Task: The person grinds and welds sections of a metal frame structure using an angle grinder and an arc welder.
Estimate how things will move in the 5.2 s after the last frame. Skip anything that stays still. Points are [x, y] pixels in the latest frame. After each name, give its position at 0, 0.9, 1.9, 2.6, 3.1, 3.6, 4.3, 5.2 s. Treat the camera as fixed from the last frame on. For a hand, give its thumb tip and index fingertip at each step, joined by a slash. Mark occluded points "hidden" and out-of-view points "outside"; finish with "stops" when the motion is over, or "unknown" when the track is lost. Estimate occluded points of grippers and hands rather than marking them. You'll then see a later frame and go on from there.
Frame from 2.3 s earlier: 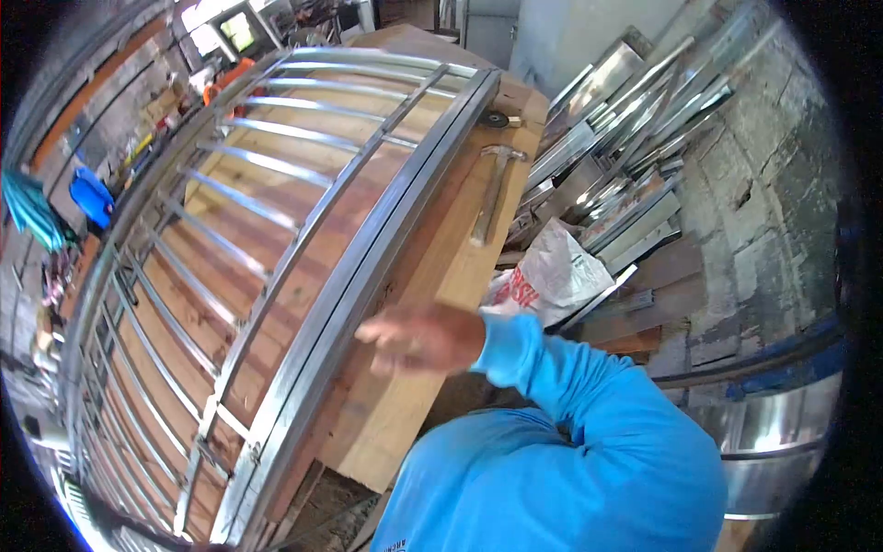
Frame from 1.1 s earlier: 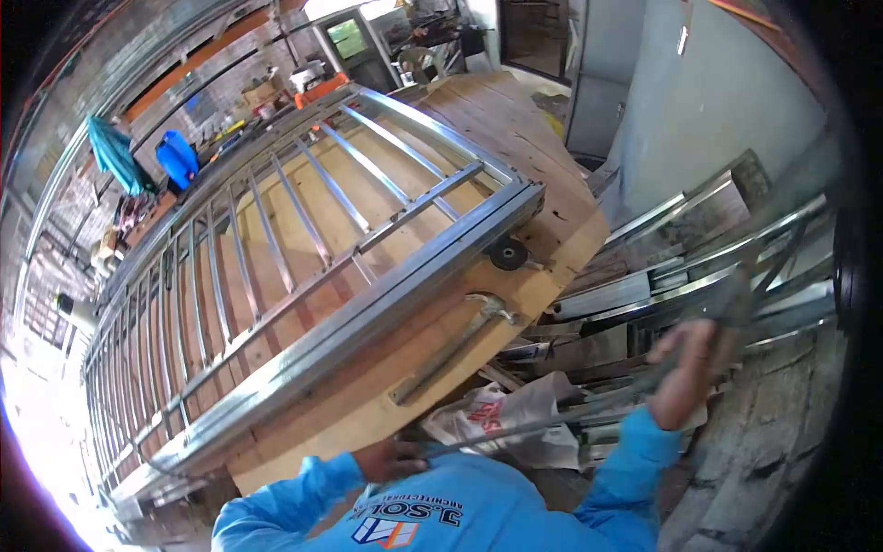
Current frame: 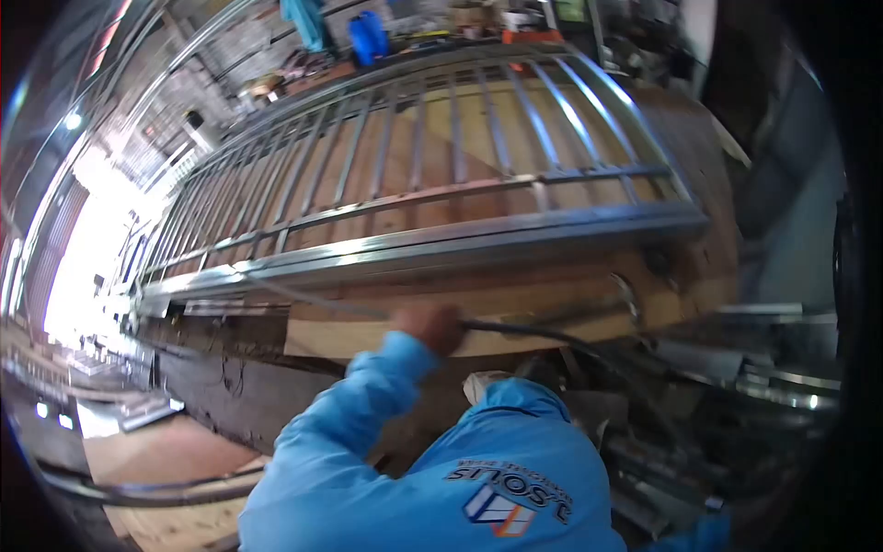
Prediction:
black welding electrode holder: hidden [769, 291] [724, 235] [708, 235] [707, 249] [703, 245] [689, 218] [701, 156]
short square steel tube: [629, 189] [629, 189] [619, 253] [583, 249] [604, 241] stops
black welding cable: [552, 335] [687, 312] [771, 260] [766, 268] [424, 158] [780, 296] [776, 258] [694, 206]
left hand: [454, 326]/[440, 330] [608, 198]/[600, 211] [629, 207]/[624, 204] [602, 212]/[606, 209] [624, 201]/[622, 204] [629, 189]/[628, 196] stops
right hand: [797, 446]/[795, 432] [770, 290]/[779, 289] [726, 234]/[731, 237] [712, 231]/[712, 241] [707, 254]/[715, 247] [704, 251]/[708, 246] [698, 221]/[695, 222] [682, 168]/[704, 156]

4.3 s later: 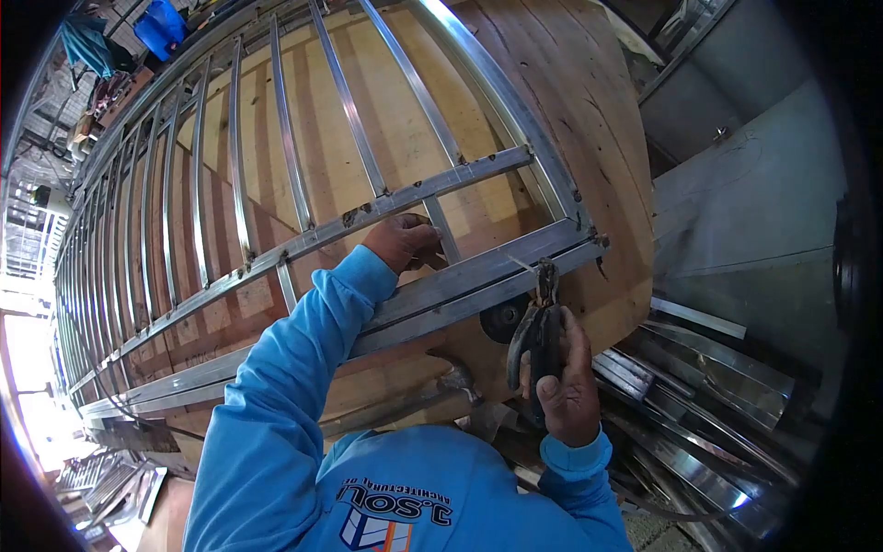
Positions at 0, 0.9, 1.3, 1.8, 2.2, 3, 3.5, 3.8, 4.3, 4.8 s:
black welding electrode holder: [541, 335] [592, 216] [525, 210] [519, 210] [513, 209] [504, 214] [504, 215] [507, 222] [466, 251] [463, 250]
short square steel tube: [443, 232] [443, 230] [443, 230] [443, 231] [443, 231] [444, 231] [443, 230] [445, 232] [437, 213] [438, 214]
black welding cable: [662, 513] [530, 394] [517, 400] [513, 400] [510, 400] [503, 405] [502, 406] [487, 394] [458, 371] [463, 377]
left hand: [437, 229]/[440, 234] [437, 230]/[439, 236] [437, 230]/[438, 235] [437, 230]/[440, 234] [438, 229]/[440, 233] [439, 229]/[441, 233] [440, 229]/[442, 232] [433, 236]/[438, 233] [434, 249]/[439, 238] [436, 224]/[439, 232]
right hand: [545, 385]/[563, 313] [529, 268]/[603, 199] [489, 252]/[549, 189] [483, 246]/[544, 186] [480, 247]/[540, 186] [476, 254]/[532, 192] [476, 252]/[531, 192] [477, 250]/[529, 194] [442, 302]/[496, 226] [440, 297]/[489, 223]

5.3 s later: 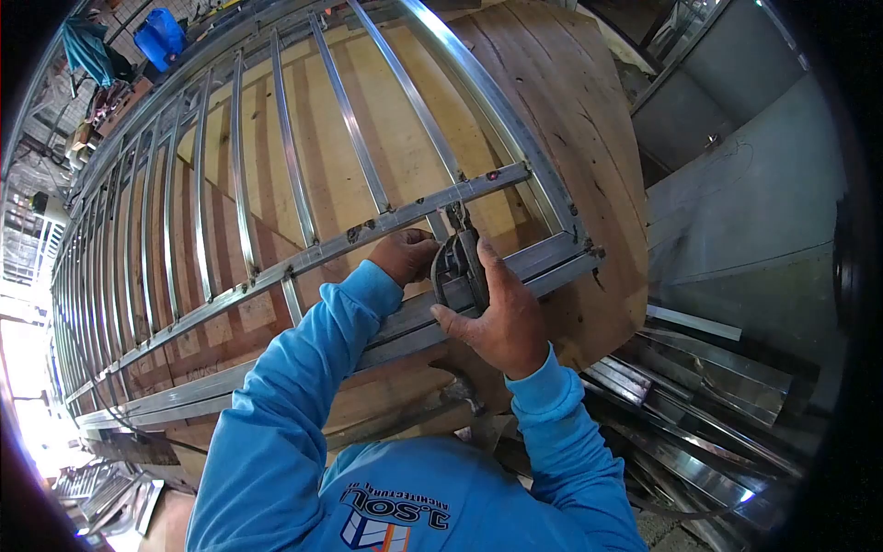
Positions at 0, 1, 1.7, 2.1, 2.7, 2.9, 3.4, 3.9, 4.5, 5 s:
black welding electrode holder: [464, 265] [468, 262] [472, 262] [569, 265] [553, 244] [554, 242] [554, 246] [556, 247] [555, 251] [560, 246]
short square steel tube: [439, 229] [441, 233] [441, 232] [447, 247] stops
black welding cable: [466, 386] [458, 384] [471, 389] [524, 382] [516, 338] [518, 341] [505, 353] [500, 350] [502, 329] [504, 350]
left hand: [438, 242]/[439, 247] [439, 246]/[443, 248] [441, 238]/[444, 247] [444, 252]/[447, 265] [449, 274]/[451, 281] [450, 274]/[449, 281] [441, 251]/[448, 268] [465, 252]/[453, 280] [271, 315]/[272, 319] [279, 341]/[280, 348]
right hand: [441, 310]/[487, 238] [442, 305]/[492, 235] [444, 309]/[495, 238] [540, 307]/[582, 254] [531, 285]/[575, 228] [534, 288]/[574, 228] [541, 283]/[573, 227] [541, 280]/[576, 228] [548, 290]/[562, 246] [546, 279]/[570, 242]

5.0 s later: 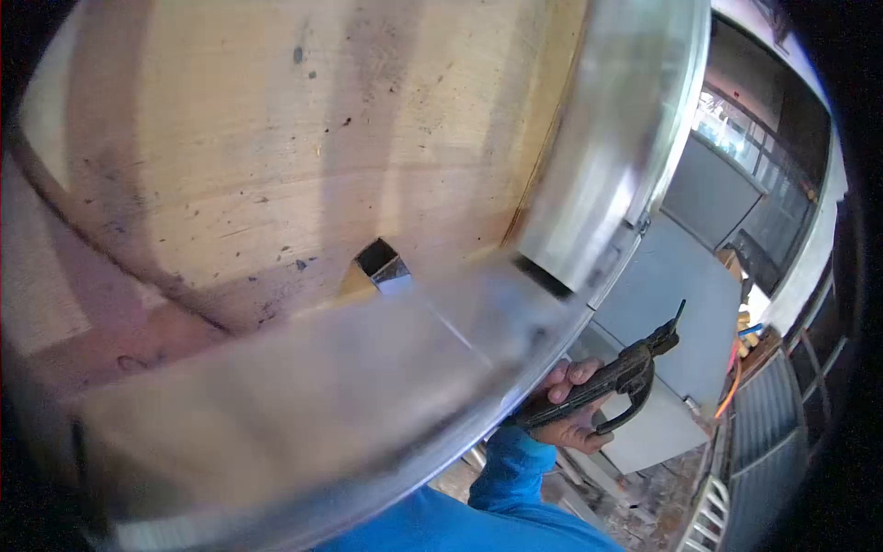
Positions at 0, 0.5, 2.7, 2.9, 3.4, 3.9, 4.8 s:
black welding electrode holder: [614, 378] [624, 402] hidden hidden outside [657, 518] [643, 528]
short square steel tube: [539, 339] [539, 339] hidden [517, 157] [539, 330] [534, 338] hidden
black welding cable: [507, 466] [512, 498] hidden hidden outside outside outside
left hand: [23, 342]/[27, 337] outside unknown
right hand: [611, 448]/[610, 359] [623, 446]/[634, 357] unknown

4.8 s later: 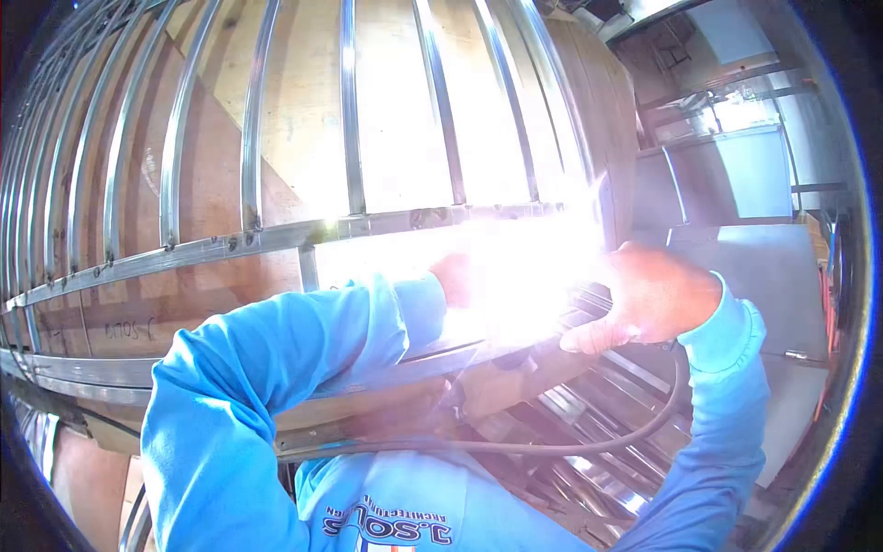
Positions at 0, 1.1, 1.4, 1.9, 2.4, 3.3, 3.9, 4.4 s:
black welding electrode holder: [582, 301] [583, 296] [571, 301] [621, 326] [670, 350] [603, 505] [628, 438] [621, 374]
short square steel tube: hidden [506, 253] [507, 258] [508, 252] [509, 246] [527, 278] stops
black welding cable: [545, 448] [559, 449] [556, 448] [553, 450] [604, 485] [531, 542] [637, 544] [637, 538]
left hand: [495, 276]/[492, 275] [484, 273]/[489, 269] [486, 275]/[487, 272] [487, 274]/[489, 274] [498, 273]/[498, 280] [453, 345]/[449, 306] [442, 384]/[447, 332] [468, 394]/[482, 361]
right hand: [578, 342]/[572, 296] [585, 359]/[592, 281] [575, 363]/[581, 287] [568, 373]/[565, 314] [640, 413]/[687, 327] [579, 528]/[610, 499] [604, 457]/[637, 428] [593, 390]/[636, 367]

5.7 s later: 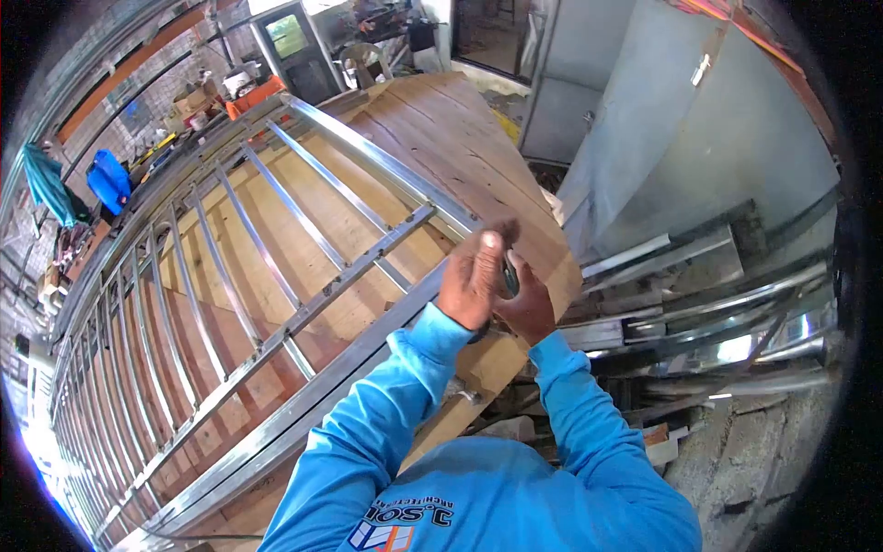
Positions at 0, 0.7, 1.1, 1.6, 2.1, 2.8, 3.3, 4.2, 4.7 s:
left hand: [488, 237]/[510, 228] [427, 215]/[461, 203] [439, 213]/[471, 203] [498, 244]/[515, 229] [459, 214]/[490, 207] [481, 226]/[507, 220] [459, 211]/[495, 209] [438, 220]/[474, 211] [493, 237]/[518, 234]

